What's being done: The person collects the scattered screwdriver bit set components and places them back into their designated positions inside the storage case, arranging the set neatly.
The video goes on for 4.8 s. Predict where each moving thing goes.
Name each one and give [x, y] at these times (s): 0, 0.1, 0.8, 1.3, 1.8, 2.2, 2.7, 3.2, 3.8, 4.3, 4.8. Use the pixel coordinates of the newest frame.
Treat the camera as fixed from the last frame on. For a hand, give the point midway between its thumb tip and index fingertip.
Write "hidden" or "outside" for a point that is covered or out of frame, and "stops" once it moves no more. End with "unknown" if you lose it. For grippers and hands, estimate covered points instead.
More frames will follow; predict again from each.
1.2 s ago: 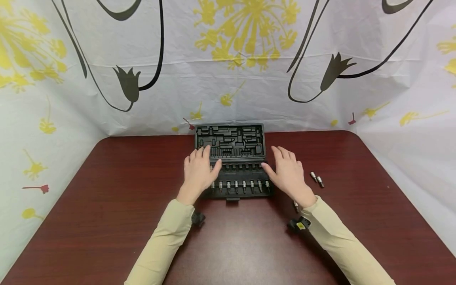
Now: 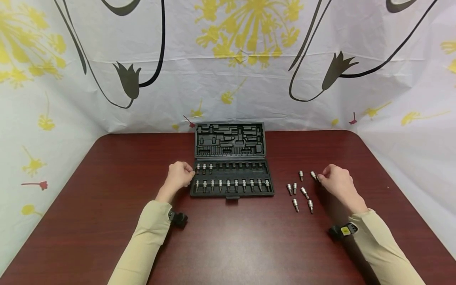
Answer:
silver bit socket: [319, 180] [319, 180] [319, 179] [318, 178] [315, 173] [309, 170] [297, 166] [286, 163] [273, 161] [263, 160] [253, 161]
right hand: [327, 175] [327, 177] [326, 183] [325, 182] [323, 176] [317, 174] [304, 169] [293, 166] [281, 164] [271, 163] [262, 163]

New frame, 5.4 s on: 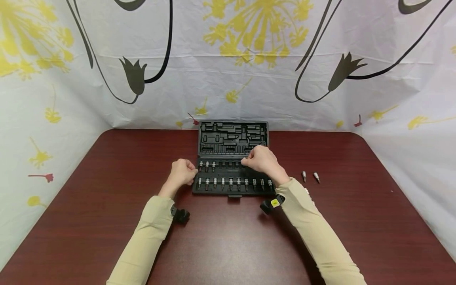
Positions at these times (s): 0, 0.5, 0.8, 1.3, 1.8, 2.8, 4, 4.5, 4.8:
silver bit socket: [244, 162] [230, 163] [224, 163] [219, 163] [217, 163] [219, 165] stops
right hand: [253, 163] [239, 164] [233, 163] [226, 162] [223, 163] [226, 163] [236, 156] [245, 157] [251, 160]

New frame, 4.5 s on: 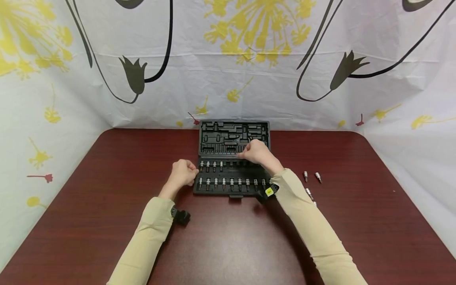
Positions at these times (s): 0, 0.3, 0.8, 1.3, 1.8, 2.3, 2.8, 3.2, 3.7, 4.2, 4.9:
silver bit socket: [318, 177] [318, 177] [318, 177] [318, 177] [318, 177] [318, 177] [318, 177] [318, 177] [319, 175] [318, 175] [310, 171]
right hand: [247, 157] [253, 160] [265, 163] [278, 162] [293, 164] [305, 166] [316, 170] [323, 173] [325, 177] [324, 178] [317, 173]

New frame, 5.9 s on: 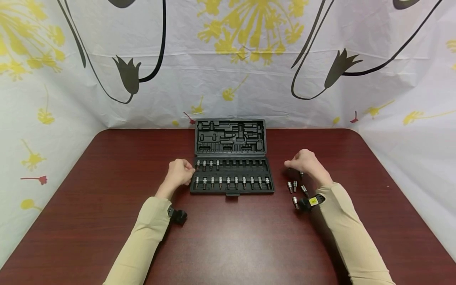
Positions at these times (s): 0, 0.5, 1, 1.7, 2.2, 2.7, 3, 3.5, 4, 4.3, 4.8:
silver bit socket: [287, 164] [279, 161] [269, 160] [252, 158] [242, 159] [233, 159] [228, 160] [223, 162] stops
right hand: [296, 166] [287, 163] [277, 161] [260, 159] [250, 159] [240, 159] [236, 160] [231, 161] stops

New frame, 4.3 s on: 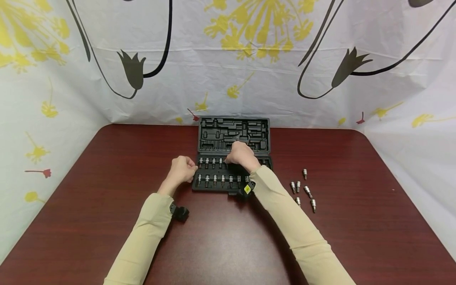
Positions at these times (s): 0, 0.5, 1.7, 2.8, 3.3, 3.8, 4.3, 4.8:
right hand: [233, 161] [234, 163] [257, 158] [290, 165] [303, 168] [310, 172] stops

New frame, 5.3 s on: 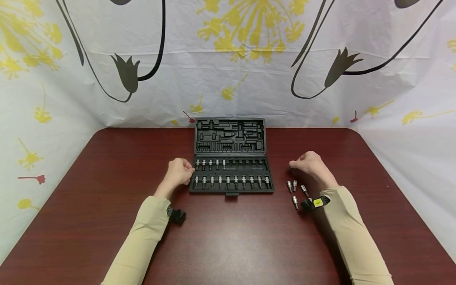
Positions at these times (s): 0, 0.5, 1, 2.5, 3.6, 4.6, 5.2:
silver bit socket: [291, 165] [279, 161] [267, 159] [239, 160] [228, 161] stops
right hand: [299, 168] [287, 164] [274, 162] [248, 160] [234, 162] [239, 160] [248, 161]

